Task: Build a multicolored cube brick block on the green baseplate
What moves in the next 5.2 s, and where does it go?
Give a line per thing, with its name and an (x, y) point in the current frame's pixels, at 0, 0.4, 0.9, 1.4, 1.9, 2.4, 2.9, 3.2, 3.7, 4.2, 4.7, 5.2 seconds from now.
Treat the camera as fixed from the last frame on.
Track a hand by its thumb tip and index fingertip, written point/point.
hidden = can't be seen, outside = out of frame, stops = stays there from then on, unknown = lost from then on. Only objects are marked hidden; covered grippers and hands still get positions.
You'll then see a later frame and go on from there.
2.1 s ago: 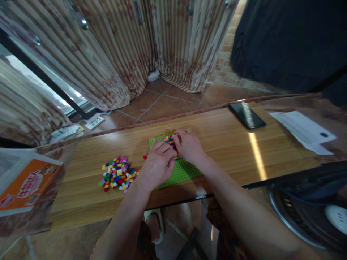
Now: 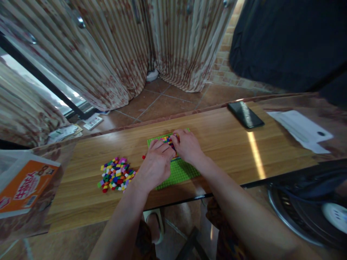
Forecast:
left hand: (170, 156)/(174, 162) (171, 156)/(174, 162) (172, 156)/(175, 161) (172, 158)/(174, 160) (172, 158)/(174, 161) (172, 158)/(175, 161) (162, 149)/(164, 148) (159, 146)/(158, 144) (159, 145)/(158, 143) (160, 148)/(156, 138) (161, 149)/(160, 144) (166, 159)/(168, 157)
right hand: (172, 136)/(173, 136) (172, 136)/(173, 136) (173, 134)/(174, 133) (178, 133)/(175, 128) (183, 133)/(178, 125) (182, 132)/(178, 125) (174, 133)/(171, 129) (170, 135)/(167, 131) (165, 141)/(162, 138) (160, 150)/(152, 148) (168, 145)/(164, 145) (169, 158)/(165, 159)

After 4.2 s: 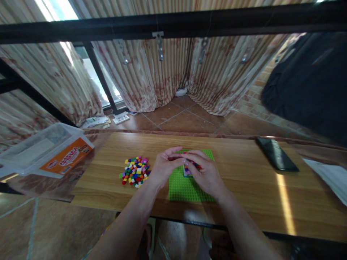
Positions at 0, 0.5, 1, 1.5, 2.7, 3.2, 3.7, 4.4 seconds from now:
left hand: (188, 160)/(184, 149) (185, 161)/(185, 156) (187, 172)/(188, 170) (188, 173)/(188, 170) (190, 171)/(186, 173) (180, 165)/(182, 167) (145, 168)/(146, 168) (169, 166)/(171, 169)
right hand: (187, 162)/(179, 157) (194, 160)/(189, 158) (191, 172)/(187, 171) (191, 172)/(188, 173) (190, 168)/(189, 166) (191, 166)/(189, 164) (188, 168)/(187, 165) (191, 165)/(188, 163)

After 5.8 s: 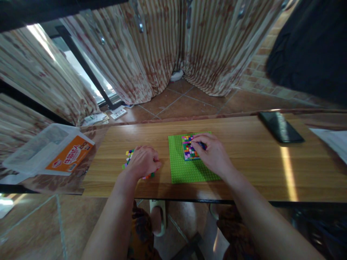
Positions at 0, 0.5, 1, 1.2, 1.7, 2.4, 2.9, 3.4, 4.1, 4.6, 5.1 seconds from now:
small orange brick: hidden hidden (170, 147) (166, 152) (163, 153) stops
small yellow brick: hidden hidden hidden hidden hidden (161, 149) (163, 148) (185, 157) (187, 156) hidden hidden
left hand: (158, 163)/(156, 166) (164, 149)/(165, 152) (169, 150)/(173, 151) (166, 152)/(170, 154) (158, 154)/(161, 156) (160, 151)/(163, 154) (162, 151)/(165, 150) (184, 159)/(188, 159) stops
right hand: (193, 143)/(190, 145) (193, 143)/(190, 144) (192, 143)/(190, 145) (193, 143)/(189, 146) (192, 144)/(190, 147) (193, 145)/(189, 147) (193, 145)/(189, 147) (193, 144)/(189, 146) (192, 144)/(189, 146) (189, 150)/(185, 144) (190, 151)/(185, 145)

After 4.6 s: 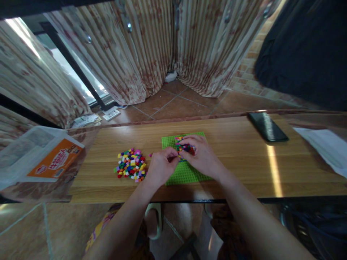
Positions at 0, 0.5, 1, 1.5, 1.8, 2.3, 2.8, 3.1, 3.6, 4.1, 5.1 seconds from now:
green baseplate with multicolored brick block: (185, 158) (185, 158) (185, 158) (187, 157) (194, 157) (189, 155) (185, 157) (177, 160) stops
left hand: (177, 158)/(180, 159) (177, 159)/(179, 159) (178, 158)/(179, 158) (182, 158)/(180, 157) (186, 154)/(186, 153) (178, 149)/(182, 145) (178, 142)/(179, 143) (183, 146)/(176, 138) (183, 148)/(177, 138) (184, 151)/(175, 138) (142, 147)/(149, 145)
right hand: (182, 151)/(178, 145) (183, 152)/(177, 146) (182, 151)/(178, 143) (188, 136)/(185, 134) (197, 134)/(194, 135) (196, 136)/(195, 139) (193, 141)/(193, 143) (188, 144)/(189, 143) (185, 140)/(185, 135) (186, 140)/(184, 135) (183, 141)/(181, 139)

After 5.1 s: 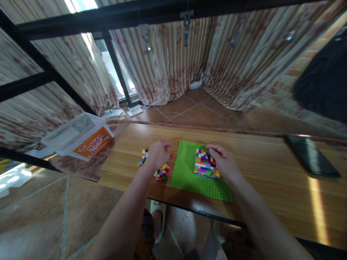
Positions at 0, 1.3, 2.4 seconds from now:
left hand: (167, 147)/(173, 146) (199, 151)/(201, 150) (193, 147)/(193, 145)
right hand: (209, 149)/(206, 147) (218, 144)/(211, 145) (224, 148)/(216, 154)

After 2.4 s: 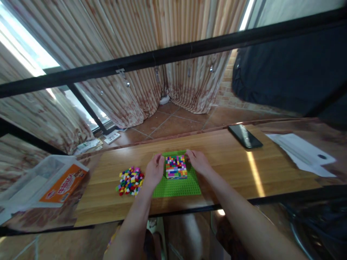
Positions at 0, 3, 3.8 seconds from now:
left hand: (162, 158)/(163, 156) (156, 212)/(162, 201) (162, 203)/(165, 192)
right hand: (187, 150)/(184, 157) (170, 218)/(167, 219) (184, 203)/(180, 191)

